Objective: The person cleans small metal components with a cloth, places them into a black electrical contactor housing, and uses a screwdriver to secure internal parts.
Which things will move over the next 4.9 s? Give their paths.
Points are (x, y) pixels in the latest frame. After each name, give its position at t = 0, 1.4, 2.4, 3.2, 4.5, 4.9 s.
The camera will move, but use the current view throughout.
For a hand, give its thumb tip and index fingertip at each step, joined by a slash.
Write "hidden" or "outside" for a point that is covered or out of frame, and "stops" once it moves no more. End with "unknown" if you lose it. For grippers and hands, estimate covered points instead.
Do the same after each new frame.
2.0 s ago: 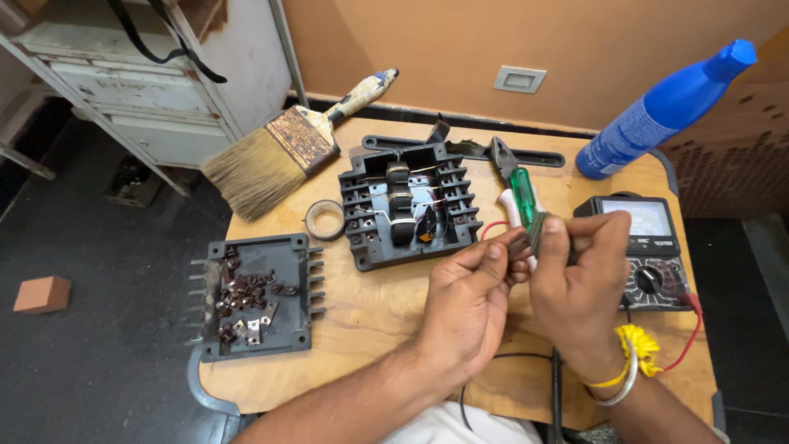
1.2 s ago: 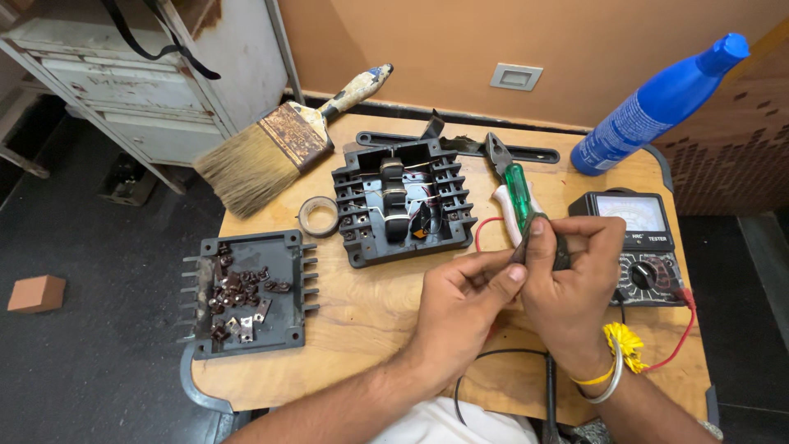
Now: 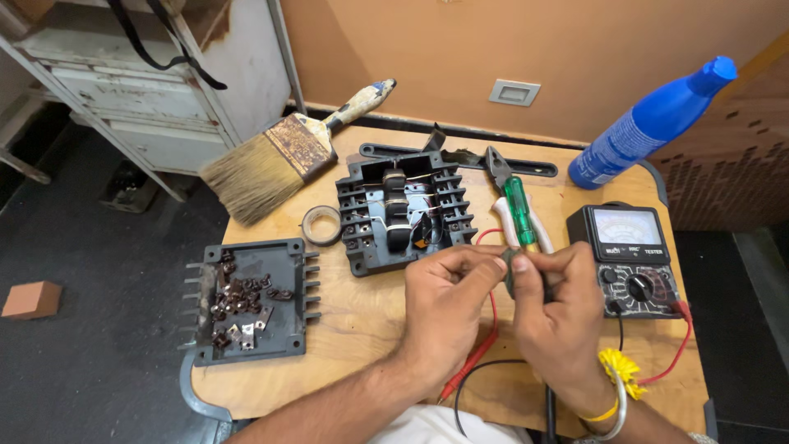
dark green folded cloth: (513, 270) (509, 266) (525, 249) (524, 244) (514, 254) (529, 242)
left hand: (497, 264)/(508, 268) (498, 259)/(512, 245) (509, 259)/(521, 246) (509, 262)/(519, 244) (501, 254)/(512, 241) (513, 267)/(522, 255)
right hand: (520, 259)/(537, 263) (519, 256)/(533, 264) (543, 236)/(558, 244) (540, 228)/(552, 236) (523, 244)/(538, 251) (545, 224)/(560, 235)

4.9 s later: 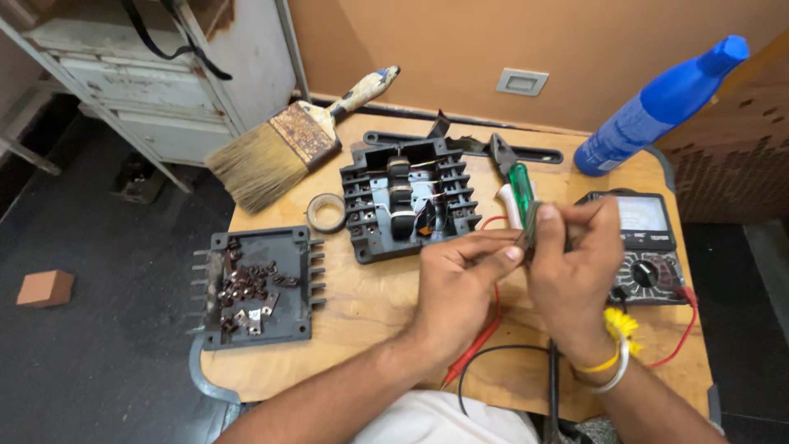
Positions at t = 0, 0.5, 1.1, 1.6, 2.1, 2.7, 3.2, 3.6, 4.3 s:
dark green folded cloth: (531, 229) (522, 237) (528, 232) (536, 262) (542, 234) (542, 259) (542, 280) (527, 273) (546, 233)
small metal contact strip: (521, 244) (516, 242) (521, 250) (514, 234) (503, 216) (523, 230) (516, 248) (514, 233) (527, 242)
left hand: (515, 254)/(524, 243) (513, 250)/(522, 238) (516, 258)/(524, 249) (502, 242)/(516, 228) (486, 223)/(502, 217) (502, 231)/(512, 231) (505, 232)/(508, 242) (509, 243)/(512, 231) (519, 251)/(519, 245)
right hand: (548, 211)/(563, 222) (537, 224)/(553, 231) (546, 216)/(559, 225) (516, 241)/(529, 245) (558, 220)/(561, 198) (543, 238)/(536, 222) (533, 255)/(526, 254) (520, 244)/(514, 255) (540, 238)/(535, 242)

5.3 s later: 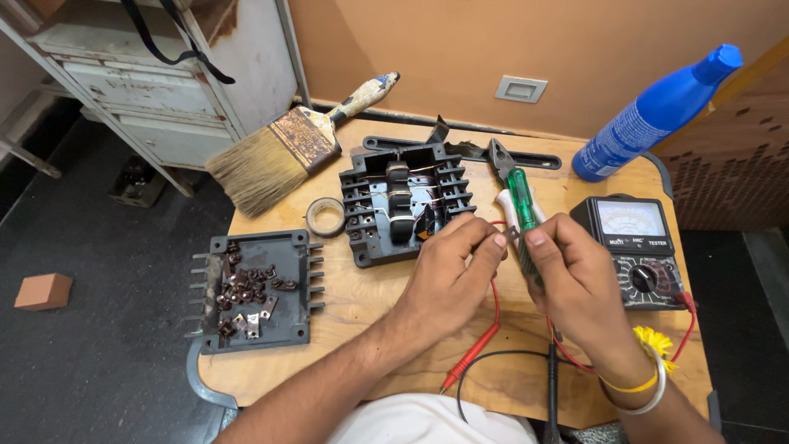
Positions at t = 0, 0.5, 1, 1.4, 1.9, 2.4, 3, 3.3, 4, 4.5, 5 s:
dark green folded cloth: (528, 257) (514, 257) (511, 250) (503, 265) (560, 255) (583, 260) (570, 264) (564, 265) (583, 288) (560, 267) (528, 261)
small metal contact strip: (510, 234) (507, 233) (504, 232) (501, 231) (515, 229) (481, 210) (493, 217) (512, 229) (509, 229) (516, 240) (522, 245)
left hand: (498, 241)/(498, 250) (506, 240)/(495, 251) (505, 243)/(494, 253) (495, 227)/(488, 242) (504, 236)/(496, 250) (467, 213)/(481, 243) (471, 220)/(490, 250) (488, 230)/(507, 259) (484, 227)/(515, 253) (506, 248)/(503, 261) (519, 250)/(505, 268)
right hand: (535, 236)/(533, 257) (527, 232)/(515, 239) (526, 225)/(511, 244) (519, 244)/(501, 253) (583, 226)/(568, 263) (602, 231)/(579, 260) (515, 277)/(552, 264) (514, 288)/(551, 263) (492, 319)/(569, 273) (581, 242)/(560, 269) (542, 243)/(535, 255)

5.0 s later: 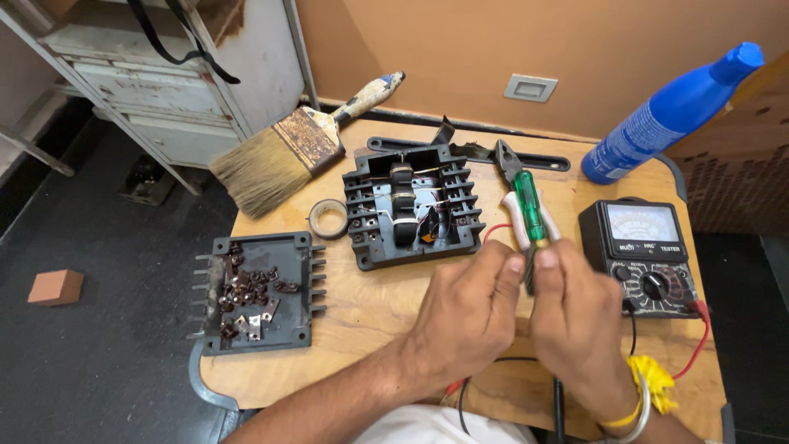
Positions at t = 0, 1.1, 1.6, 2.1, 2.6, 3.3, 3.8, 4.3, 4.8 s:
dark green folded cloth: (531, 270) (530, 263) (527, 272) (535, 261) (533, 249) (529, 262) (586, 244) (545, 274) (538, 274)
left hand: (522, 260)/(508, 278) (519, 264)/(517, 277) (516, 255)/(514, 268) (519, 262)/(518, 279) (522, 267)/(517, 281) (514, 264)/(513, 278) (515, 264)/(520, 287) (509, 251)/(506, 269) (515, 252)/(516, 253)
right hand: (547, 252)/(539, 264) (546, 237)/(535, 258) (544, 252)/(533, 263) (550, 236)/(541, 263) (550, 225)/(536, 250) (545, 234)/(531, 256) (610, 207)/(581, 244) (556, 259)/(569, 255) (551, 255)/(565, 254)

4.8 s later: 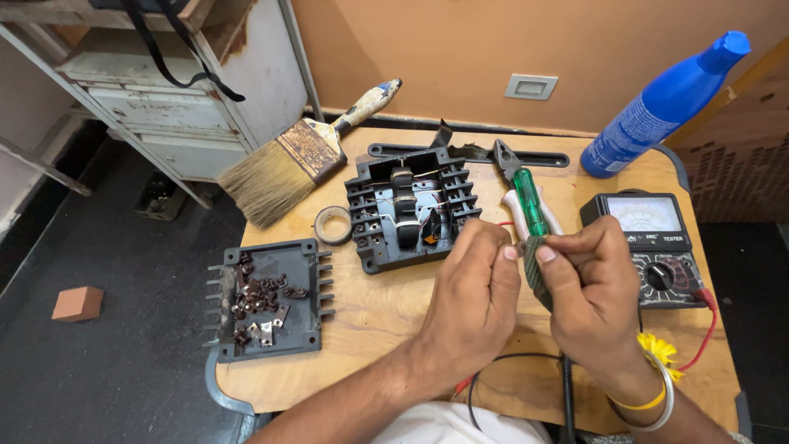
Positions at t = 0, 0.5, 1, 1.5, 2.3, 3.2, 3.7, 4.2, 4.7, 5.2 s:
dark green folded cloth: (536, 271) (544, 268) (541, 279) (533, 274) (541, 272) (535, 271) (556, 286) (551, 294) (560, 265) (523, 262)
left hand: (510, 251)/(512, 252) (524, 261)/(526, 261) (520, 262)/(525, 261) (509, 256)/(515, 261) (517, 263)/(523, 265) (509, 259)/(517, 265) (517, 265)/(510, 273) (520, 252)/(517, 257) (504, 262)/(503, 270) (511, 272)/(508, 276)
right hand: (548, 252)/(561, 251) (557, 255)/(574, 254) (557, 261)/(570, 262) (547, 258)/(563, 259) (556, 256)/(571, 258) (550, 253)/(563, 259) (553, 261)/(542, 251) (542, 264)/(528, 266) (573, 246)/(574, 225) (534, 252)/(544, 245)

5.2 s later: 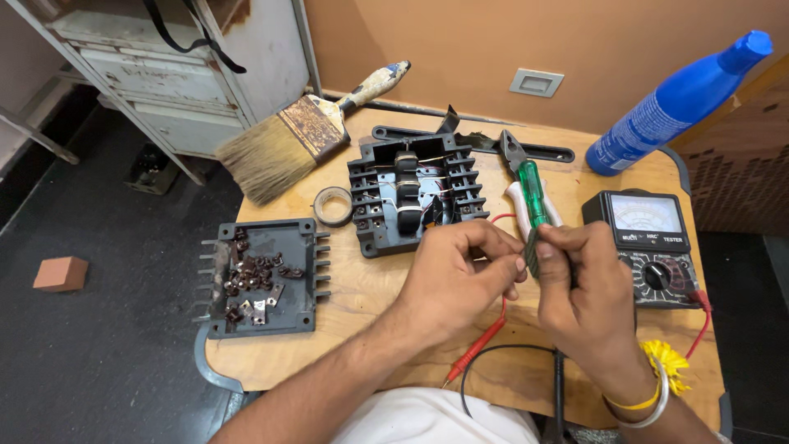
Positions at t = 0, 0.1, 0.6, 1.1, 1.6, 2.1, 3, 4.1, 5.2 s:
dark green folded cloth: (533, 253) (527, 266) (544, 242) (545, 248) (539, 251) (540, 258) (541, 268) (550, 248) (537, 245)
small metal contact strip: (523, 254) (518, 250) (539, 268) (537, 265) (532, 262) (533, 258) (527, 253) (539, 264) (528, 253)
left hand: (519, 262)/(516, 266) (514, 259)/(508, 265) (532, 275)/(527, 275) (533, 276)/(527, 278) (532, 268)/(522, 273) (533, 266)/(527, 267) (520, 260)/(518, 267) (530, 273)/(525, 279) (522, 260)/(517, 264)
right hand: (544, 243)/(555, 237) (535, 255)/(544, 249) (558, 231)/(565, 229) (560, 239)/(568, 233) (553, 240)/(560, 236) (556, 251)/(563, 246) (556, 257)/(559, 248) (567, 242)/(576, 239) (554, 237)/(560, 235)

